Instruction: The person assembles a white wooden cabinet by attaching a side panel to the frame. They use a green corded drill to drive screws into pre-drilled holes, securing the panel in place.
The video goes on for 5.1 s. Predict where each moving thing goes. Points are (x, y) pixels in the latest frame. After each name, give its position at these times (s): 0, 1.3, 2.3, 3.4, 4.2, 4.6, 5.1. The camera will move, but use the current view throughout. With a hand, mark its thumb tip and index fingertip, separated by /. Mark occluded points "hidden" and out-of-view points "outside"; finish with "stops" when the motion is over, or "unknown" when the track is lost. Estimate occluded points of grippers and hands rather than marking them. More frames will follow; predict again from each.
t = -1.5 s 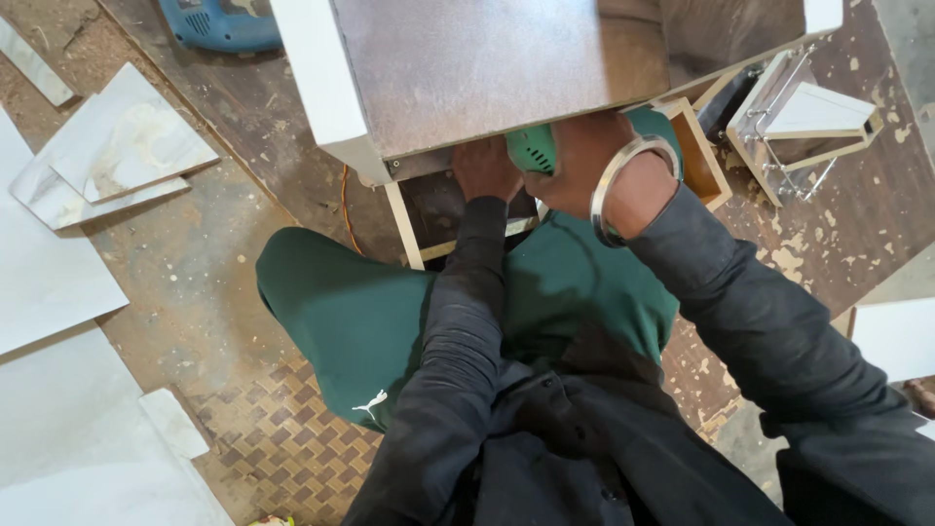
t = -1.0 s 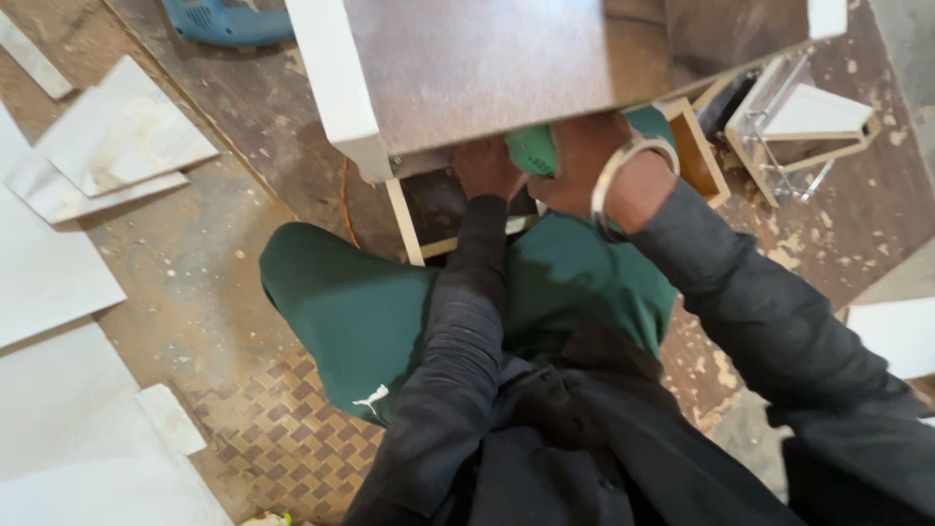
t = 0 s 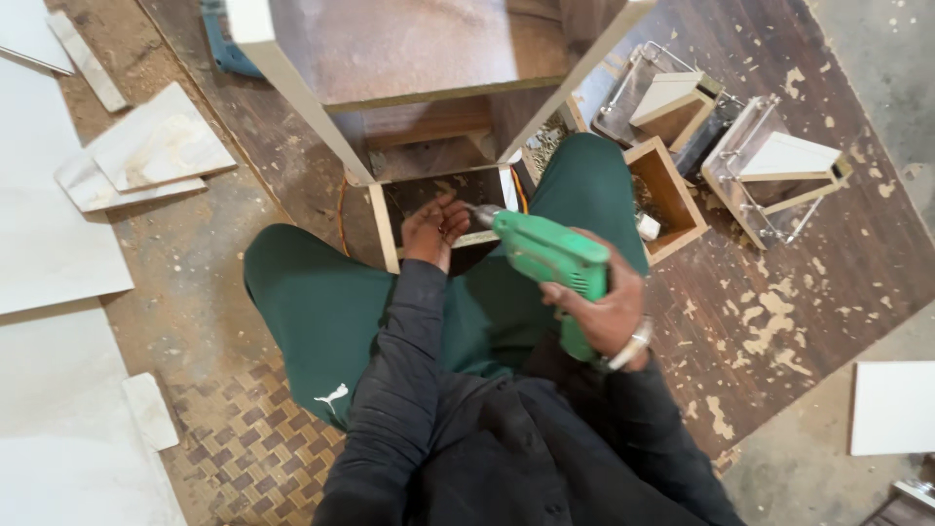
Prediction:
green corded drill: (552, 256) (505, 262) (481, 191) (442, 148) (460, 128) (460, 128) hidden
left hand: (434, 203)/(449, 195) (417, 201)/(426, 211) (378, 199)/(396, 204) (302, 69)/(326, 73) (315, 70)/(311, 45) (314, 68)/(316, 52) (315, 69)/(324, 61)
right hand: (549, 285)/(570, 233) (502, 292)/(523, 236) (484, 207)/(499, 169) (406, 84)/(397, 53) (434, 47)/(429, 17) stops

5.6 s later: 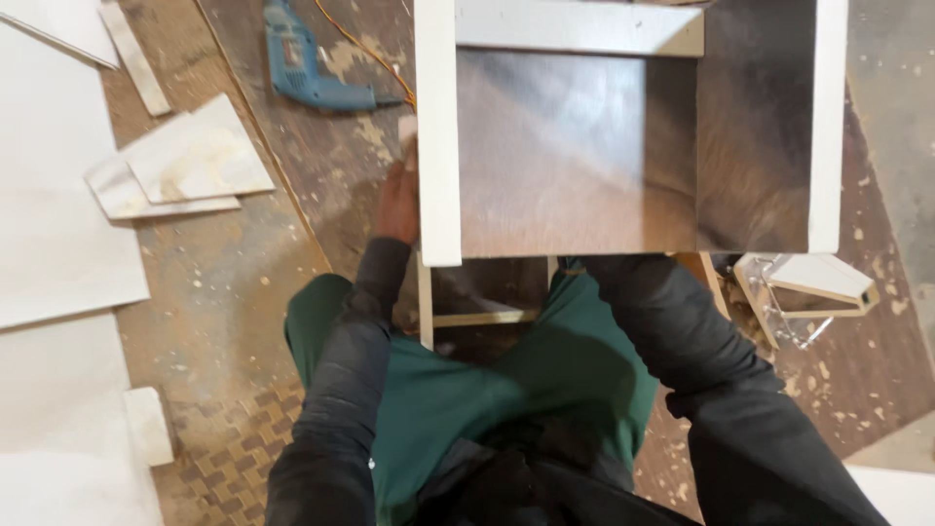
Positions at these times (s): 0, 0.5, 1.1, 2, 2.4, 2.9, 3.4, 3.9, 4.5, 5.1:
green corded drill: hidden hidden (582, 392) (591, 436) (634, 429) (664, 411) (623, 402) (615, 408) (588, 338) hidden
handful of small screws: hidden hidden hidden (475, 339) (502, 331) (530, 324) (514, 299) (528, 291) hidden hidden
left hand: (416, 166)/(416, 131) (424, 164)/(440, 160) (440, 309)/(461, 295) (472, 313)/(483, 317) (490, 302)/(500, 314) (516, 299)/(533, 302) (498, 279)/(509, 291) (517, 275)/(535, 276) (530, 215)/(524, 203) (548, 209)/(542, 163)
right hand: (550, 176)/(554, 154) (524, 186)/(530, 162) (589, 409)/(594, 369) (592, 465)/(608, 406) (634, 458)/(648, 403) (669, 442)/(670, 387) (634, 432)/(640, 381) (606, 431)/(630, 385) (563, 352)/(622, 322) (553, 213)/(567, 187)

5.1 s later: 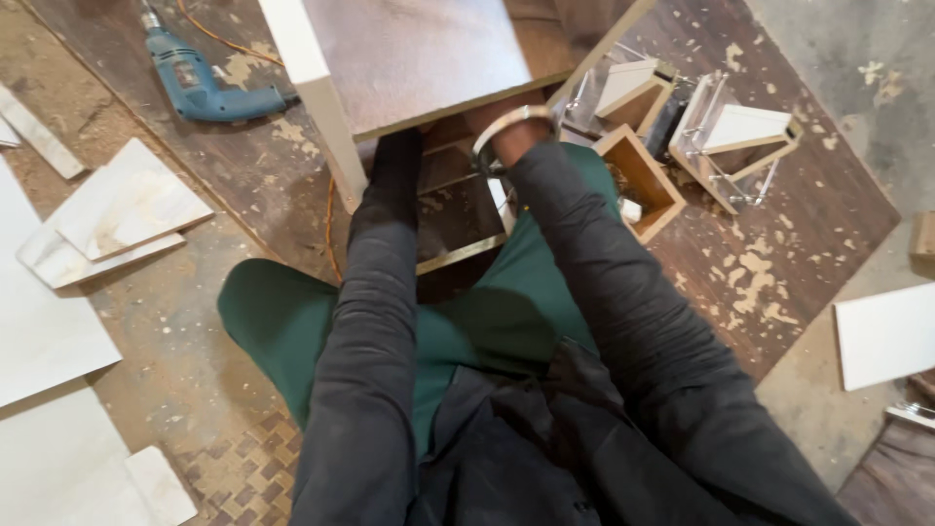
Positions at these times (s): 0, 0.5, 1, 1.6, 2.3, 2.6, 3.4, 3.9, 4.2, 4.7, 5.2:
green corded drill: hidden hidden hidden hidden hidden hidden (553, 196) (543, 200) (546, 203) (569, 209) (549, 201)
handful of small screws: hidden hidden hidden hidden hidden hidden (444, 176) (444, 171) (446, 175) (465, 177) (486, 186)
left hand: (454, 85)/(432, 42) (439, 76)/(417, 39) (430, 77)/(412, 44) (421, 70)/(403, 43) (408, 67)/(395, 43) (413, 91)/(405, 70) (431, 166)/(441, 157) (434, 157)/(442, 152) (438, 157)/(448, 160) (453, 163)/(465, 163) (481, 183)/(489, 174)

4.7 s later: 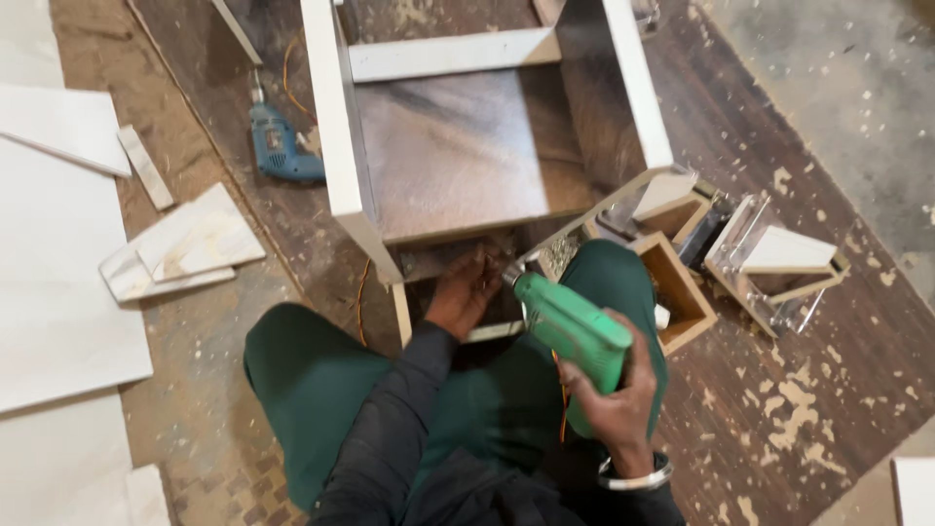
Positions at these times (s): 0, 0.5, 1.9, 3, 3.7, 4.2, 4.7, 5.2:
green corded drill: (576, 329) (558, 315) (526, 285) (516, 264) (543, 322) (526, 325) (526, 325) (526, 335)
handful of small screws: (489, 270) (510, 280) hidden hidden (468, 286) (448, 286) stops
left hand: (479, 256)/(491, 257) (505, 276)/(515, 269) (502, 271)/(511, 249) (478, 271)/(473, 252) (444, 281)/(458, 275) (434, 270)/(451, 263) (431, 272)/(440, 270) (425, 275)/(434, 268)
right hand: (567, 360)/(609, 312) (548, 340)/(591, 302) (516, 312)/(546, 258) (501, 276)/(525, 252) (538, 358)/(566, 297) (525, 359)/(543, 304) (530, 357)/(545, 301) (531, 366)/(541, 310)

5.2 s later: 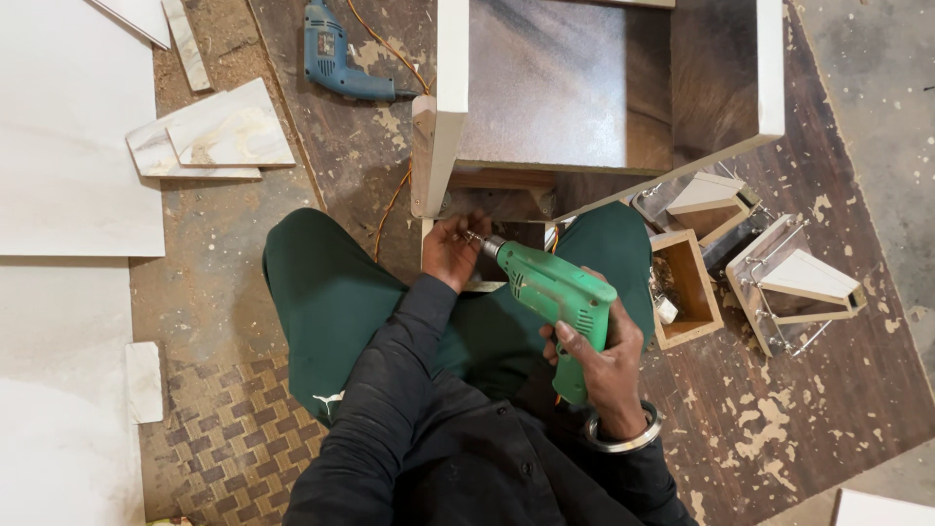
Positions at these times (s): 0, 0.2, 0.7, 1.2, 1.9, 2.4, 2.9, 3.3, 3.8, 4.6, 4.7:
green corded drill: (558, 292) (564, 294) (561, 295) (548, 283) (514, 229) (507, 222) (475, 200) (478, 202) (500, 218) (559, 282) (560, 283)
handful of small screws: (469, 235) (479, 234) (482, 235) (469, 232) (456, 214) (458, 215) hidden hidden hidden (460, 247) (459, 247)
left hand: (456, 218)/(466, 213) (467, 218)/(482, 207) (470, 217)/(483, 229) (457, 215)/(471, 223) (464, 217)/(458, 189) (465, 218)/(461, 195) (401, 146)/(408, 168) (419, 113)/(432, 123) (402, 212)/(413, 208) (446, 224)/(467, 227) (449, 225)/(469, 228)
right hand: (557, 322)/(577, 272) (561, 326)/(586, 275) (556, 327)/(585, 276) (546, 314)/(573, 262) (513, 254)/(529, 203) (501, 244)/(525, 189) (473, 223)/(491, 173) (473, 210)/(484, 178) (492, 249)/(508, 180) (554, 314)/(574, 259) (556, 315)/(576, 260)

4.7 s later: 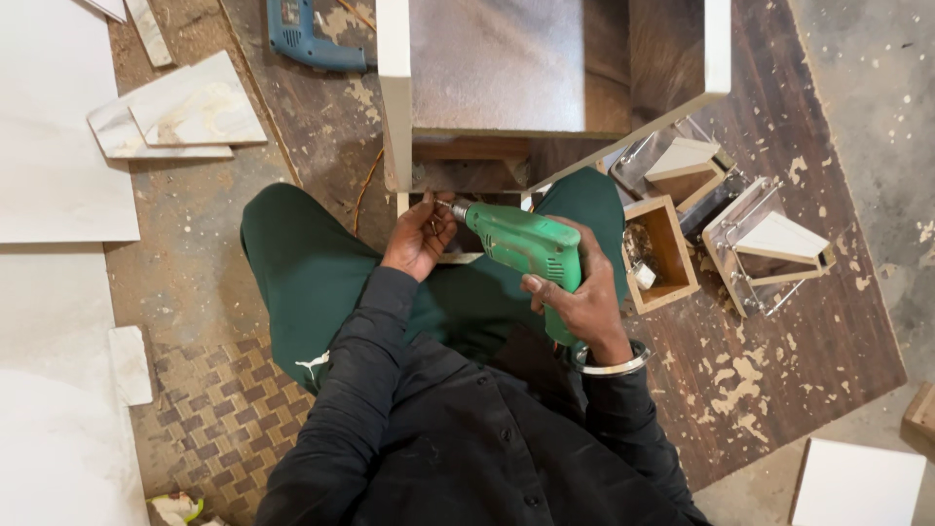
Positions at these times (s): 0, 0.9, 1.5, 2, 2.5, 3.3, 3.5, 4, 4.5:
green corded drill: (529, 245) (522, 180) (533, 154) (529, 154) (517, 154) (497, 155) (492, 155) (544, 207) (553, 265)
left hand: (425, 196)/(446, 198) (417, 95)/(423, 77) (457, 86)/(444, 72) (484, 167)/(469, 151) (369, 43)/(381, 45) (381, 82)/(394, 85) (355, 169)/(367, 160) (423, 218)/(439, 217) (432, 214)/(444, 195)
right hand: (525, 276)/(545, 223) (494, 132)/(499, 116) (524, 61)/(537, 39) (510, 77)/(521, 55) (498, 94)/(510, 71) (490, 107)/(504, 81) (466, 139)/(478, 114) (540, 227)/(549, 207) (553, 294)/(560, 265)

